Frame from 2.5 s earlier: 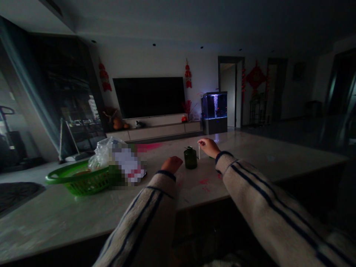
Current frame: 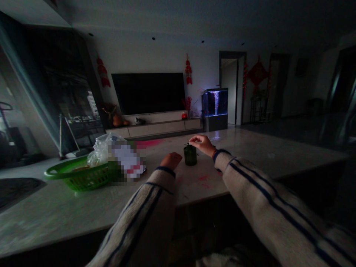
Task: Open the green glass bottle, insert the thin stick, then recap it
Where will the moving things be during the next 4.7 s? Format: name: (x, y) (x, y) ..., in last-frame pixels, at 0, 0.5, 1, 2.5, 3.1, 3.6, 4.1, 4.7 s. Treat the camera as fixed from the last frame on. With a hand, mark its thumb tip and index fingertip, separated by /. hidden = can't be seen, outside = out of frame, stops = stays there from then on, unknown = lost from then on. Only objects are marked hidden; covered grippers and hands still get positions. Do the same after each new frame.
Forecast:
thin black reed stick: hidden hidden hidden (184, 142) (180, 138) (180, 140) (182, 137) (192, 136)
right hand: (190, 143)/(190, 142) (197, 147)/(195, 148) (195, 157)/(197, 158) (199, 152)/(197, 147) (199, 143)/(193, 141) (199, 141)/(193, 140) (196, 137)/(195, 135) (194, 137)/(193, 138)

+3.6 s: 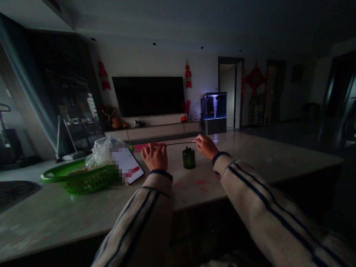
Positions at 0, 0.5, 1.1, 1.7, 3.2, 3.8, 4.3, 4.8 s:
thin black reed stick: (179, 143) (181, 140) (191, 140) (207, 132) (194, 140) (193, 142) stops
left hand: (165, 148)/(164, 146) (168, 148)/(167, 147) (178, 152)/(178, 151) (176, 153)/(174, 151) (177, 156)/(177, 155) (175, 157)/(175, 156) (174, 158)/(173, 157) unknown
right hand: (198, 145)/(192, 143) (195, 140)/(194, 138) (192, 141)/(192, 142) (211, 128)/(212, 130) (193, 142)/(193, 144) (193, 156)/(193, 150) (189, 169)/(186, 160) (189, 168)/(186, 158)

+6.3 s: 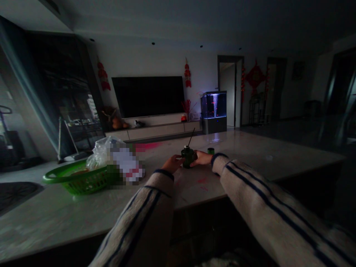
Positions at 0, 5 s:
green glass bottle: (188, 157) (179, 147)
thin black reed stick: (190, 139) (174, 134)
right hand: (190, 168)/(186, 160) (178, 156)/(183, 152)

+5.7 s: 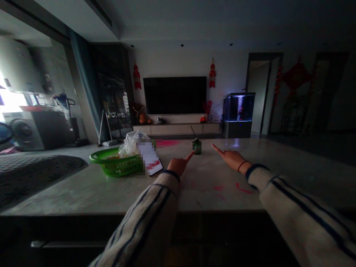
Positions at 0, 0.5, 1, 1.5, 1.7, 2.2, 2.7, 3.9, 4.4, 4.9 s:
green bottle cap: (229, 158) (229, 158) (229, 158) (229, 158) (229, 158) (229, 158) (229, 158) hidden (195, 138) (196, 136)
short white stick: hidden hidden hidden hidden hidden (195, 140) (207, 136) (219, 166) stops
thin black reed stick: (194, 133) (194, 133) (194, 133) (194, 133) (194, 132) (195, 132) (209, 126) (216, 163) stops
left hand: (181, 163)/(192, 150) (188, 160)/(188, 156) (187, 162)/(183, 166) (194, 164)/(189, 170) (194, 165)/(190, 171) (191, 165)/(189, 172) (192, 164)/(190, 172) (192, 166)/(189, 172) (188, 165)/(186, 170) (188, 164)/(186, 169)
right hand: (226, 157)/(213, 147) (216, 153)/(215, 151) (197, 139)/(198, 139) (195, 139)/(198, 139) (196, 139)/(199, 138) (197, 135)/(198, 136) (209, 128)/(210, 129) unknown

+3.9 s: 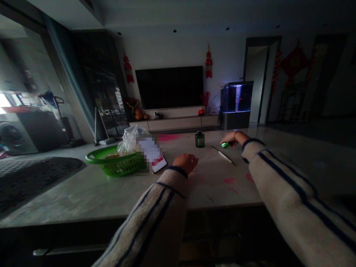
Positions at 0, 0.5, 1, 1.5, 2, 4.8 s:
green glass bottle: (200, 140) (200, 140) (200, 140) (199, 142) (203, 147) (204, 153)
green bottle cap: hidden (198, 131) (199, 128) (199, 132) (203, 136) (203, 139)
left hand: (197, 159)/(194, 166) (193, 159)/(190, 164) (193, 158)/(190, 163) (193, 157)/(190, 162) (192, 156)/(190, 161) (194, 162)/(191, 156)

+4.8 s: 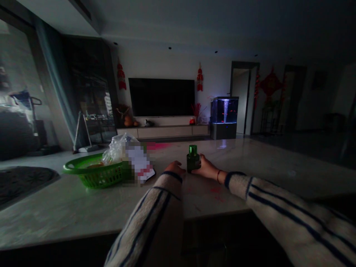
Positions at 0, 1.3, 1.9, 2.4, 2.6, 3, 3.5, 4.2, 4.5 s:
green glass bottle: (194, 163) (195, 154) stops
short white stick: (211, 162) (211, 162) (211, 162) (207, 158) stops
left hand: (184, 173)/(181, 166) (201, 165)/(197, 158) (182, 156)/(180, 158) (186, 160)/(183, 163) (186, 162)/(183, 164) (186, 163)/(183, 165) (188, 157)/(185, 160) (179, 143)/(184, 160) (179, 145)/(187, 164)
right hand: (191, 173)/(196, 155) (212, 162)/(212, 161) (207, 158)/(208, 157) unknown

